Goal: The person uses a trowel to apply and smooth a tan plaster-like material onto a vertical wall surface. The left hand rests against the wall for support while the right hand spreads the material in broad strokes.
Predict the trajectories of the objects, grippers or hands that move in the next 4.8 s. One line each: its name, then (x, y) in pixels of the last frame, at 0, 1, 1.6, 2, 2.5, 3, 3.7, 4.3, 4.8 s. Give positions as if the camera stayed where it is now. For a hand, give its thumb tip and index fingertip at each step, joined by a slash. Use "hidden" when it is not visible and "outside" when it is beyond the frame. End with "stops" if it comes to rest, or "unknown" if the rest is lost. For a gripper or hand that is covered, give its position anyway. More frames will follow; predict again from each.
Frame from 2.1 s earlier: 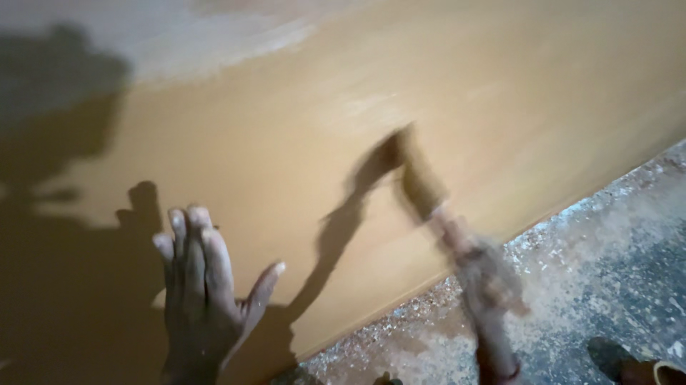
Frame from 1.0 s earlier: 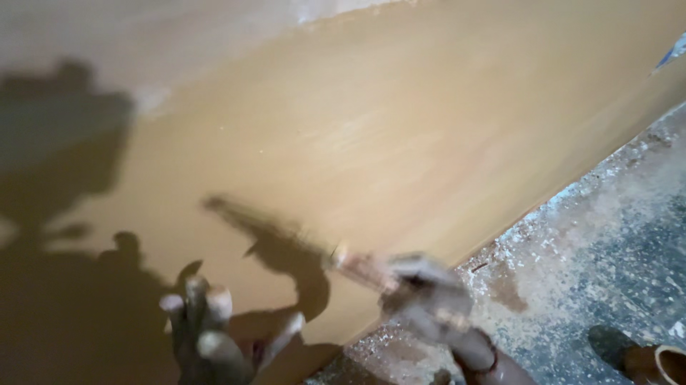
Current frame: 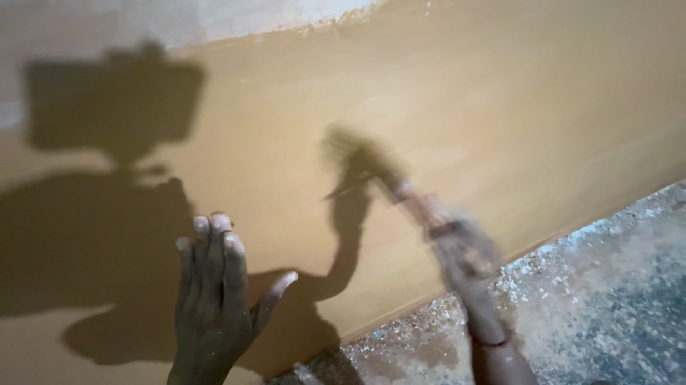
wide flat paintbrush with wooden handle: (399, 188) (468, 182) (266, 309) (472, 235) (334, 302) (539, 210) (492, 178) (390, 257) (591, 182)
left hand: (289, 281)/(230, 235) (291, 289)/(223, 243) (259, 314)/(183, 250) (238, 306)/(179, 259) (285, 292)/(238, 242) (295, 282)/(252, 231) (347, 263)/(313, 216) (359, 262)/(327, 210) (363, 262)/(334, 212)
right hand: (454, 244)/(448, 226) (486, 231)/(494, 227) (321, 350)/(310, 333) (481, 268)/(478, 275) (383, 339)/(376, 337) (544, 248)/(543, 248) (517, 217)/(518, 207) (453, 272)/(435, 268) (603, 216)/(602, 213)

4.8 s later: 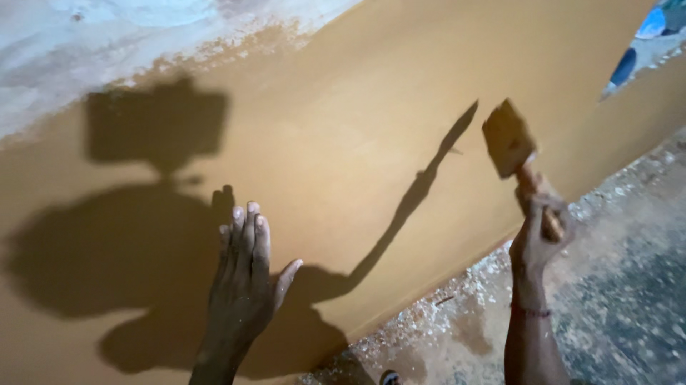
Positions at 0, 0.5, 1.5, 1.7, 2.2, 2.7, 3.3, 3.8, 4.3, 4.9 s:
wide flat paintbrush with wooden handle: (520, 166) (361, 255) (374, 227) (415, 168) (537, 96) (437, 172) (462, 161) (498, 157) (487, 165) (538, 154)
left hand: (299, 264)/(259, 218) (313, 247)/(266, 202) (316, 230)/(269, 191) (318, 228)/(274, 187) (320, 225)/(283, 175) (326, 225)/(283, 174) (325, 235)/(284, 185) (321, 238)/(273, 190) (323, 242)/(282, 192) (326, 238)/(280, 189)
right hand: (535, 196)/(533, 194) (417, 289)/(416, 289) (426, 265)/(424, 265) (458, 206)/(463, 189) (553, 131)/(551, 137) (474, 207)/(476, 196) (478, 202)/(481, 193) (541, 190)/(532, 199) (530, 186)/(524, 173) (556, 188)/(556, 186)

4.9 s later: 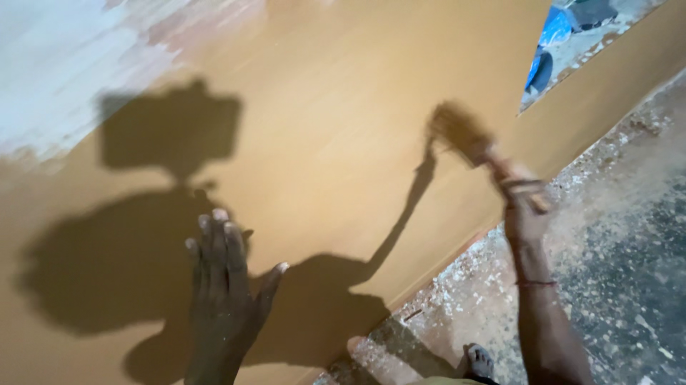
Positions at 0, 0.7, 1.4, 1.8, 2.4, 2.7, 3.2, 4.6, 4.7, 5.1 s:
wide flat paintbrush with wooden handle: (486, 153) (377, 244) (507, 113) (338, 280) (497, 139) (377, 239) (457, 183) (421, 198) (386, 242) (493, 152)
left hand: (283, 265)/(225, 223) (294, 248)/(242, 198) (292, 257)/(242, 208) (294, 249)/(239, 200) (280, 257)/(226, 213) (284, 257)/(233, 209) (291, 259)/(238, 213) stops
right hand: (505, 183)/(505, 182) (426, 262)/(423, 264) (517, 143)/(518, 149) (385, 289)/(381, 286) (507, 169)/(506, 176) (417, 264)/(409, 264) (481, 203)/(473, 203) (452, 219)/(439, 216) (424, 260)/(426, 266) (521, 178)/(507, 187)

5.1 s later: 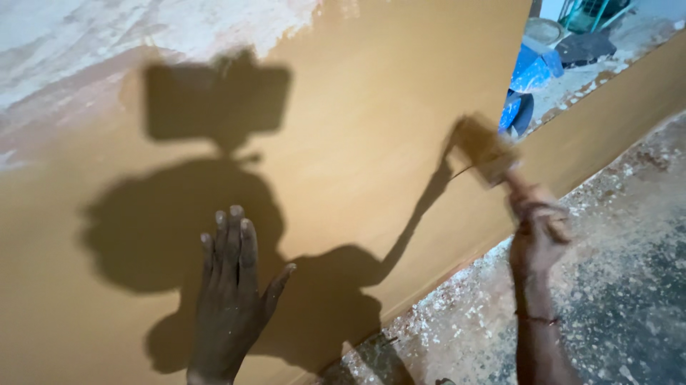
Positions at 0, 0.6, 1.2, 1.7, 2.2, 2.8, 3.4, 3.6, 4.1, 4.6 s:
wide flat paintbrush with wooden handle: (505, 171) (393, 231) (528, 146) (305, 298) (540, 203) (460, 238) (376, 306) (389, 258) (431, 235) (408, 229)
left hand: (293, 270)/(244, 219) (294, 267)/(241, 220) (263, 271)/(203, 226) (255, 286)/(186, 244) (252, 302)/(194, 259) (274, 302)/(226, 255) (287, 296)/(223, 259) (289, 295)/(227, 257) (290, 300)/(228, 260) (293, 290)/(233, 255)
right hand: (533, 200)/(517, 208) (434, 269)/(436, 265) (534, 187)/(534, 195) (355, 321)/(360, 323) (567, 252)/(559, 241) (509, 300)/(515, 258) (416, 331)/(403, 305) (422, 283)/(415, 261) (443, 268)/(448, 253) (432, 267)/(430, 245)

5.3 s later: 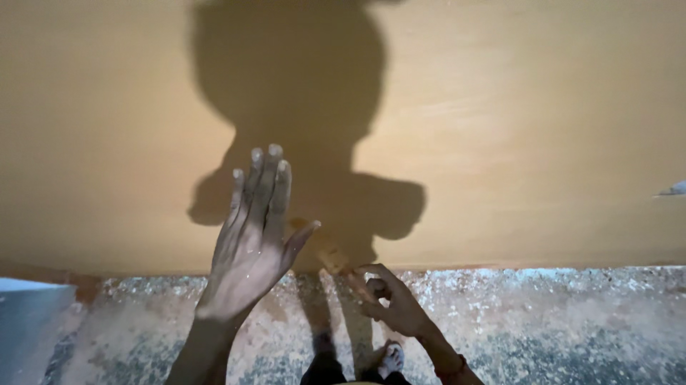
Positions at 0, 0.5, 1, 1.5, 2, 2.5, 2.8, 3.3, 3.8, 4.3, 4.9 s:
wide flat paintbrush with wooden handle: (341, 267) (497, 241) (324, 268) (599, 237) (370, 241) (565, 217) (384, 212) (533, 229) (311, 228) (555, 196) (550, 173)
left hand: (314, 228)/(279, 163) (296, 208)/(262, 144) (298, 214)/(270, 148) (309, 214)/(284, 151) (325, 219)/(303, 154) (316, 222)/(293, 156) (294, 210)/(268, 143) (274, 199)/(241, 130) (270, 200)/(227, 128) (261, 196)/(224, 128) (267, 199)/(225, 134)
right hand: (362, 301)/(364, 267) (474, 284)/(497, 262) (346, 307)/(344, 288) (568, 275)/(600, 263) (393, 283)/(391, 258) (537, 251)/(563, 234) (395, 264)/(400, 237) (516, 271)/(538, 262) (344, 271)/(347, 242) (537, 237)/(561, 230) (546, 225)/(564, 207)

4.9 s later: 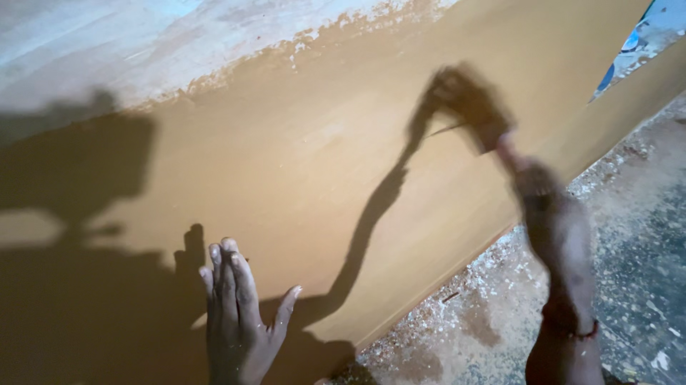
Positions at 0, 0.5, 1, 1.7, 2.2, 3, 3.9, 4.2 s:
wide flat paintbrush with wooden handle: (496, 137) (345, 211) (498, 130) (278, 244) (466, 185) (415, 218) (388, 239) (478, 206)
left hand: (295, 287)/(235, 250) (292, 281)/(237, 251) (247, 303)/(206, 271) (241, 346)/(147, 302) (237, 331)/(159, 297) (234, 339)/(161, 297) (227, 338)/(161, 298) (235, 340)/(173, 296)
right hand: (521, 174)/(522, 155) (395, 245)/(387, 219) (505, 174)/(509, 174) (333, 280)/(322, 265) (482, 233)/(496, 215) (435, 252)/(433, 231) (416, 273)/(406, 254) (480, 235)/(486, 227)

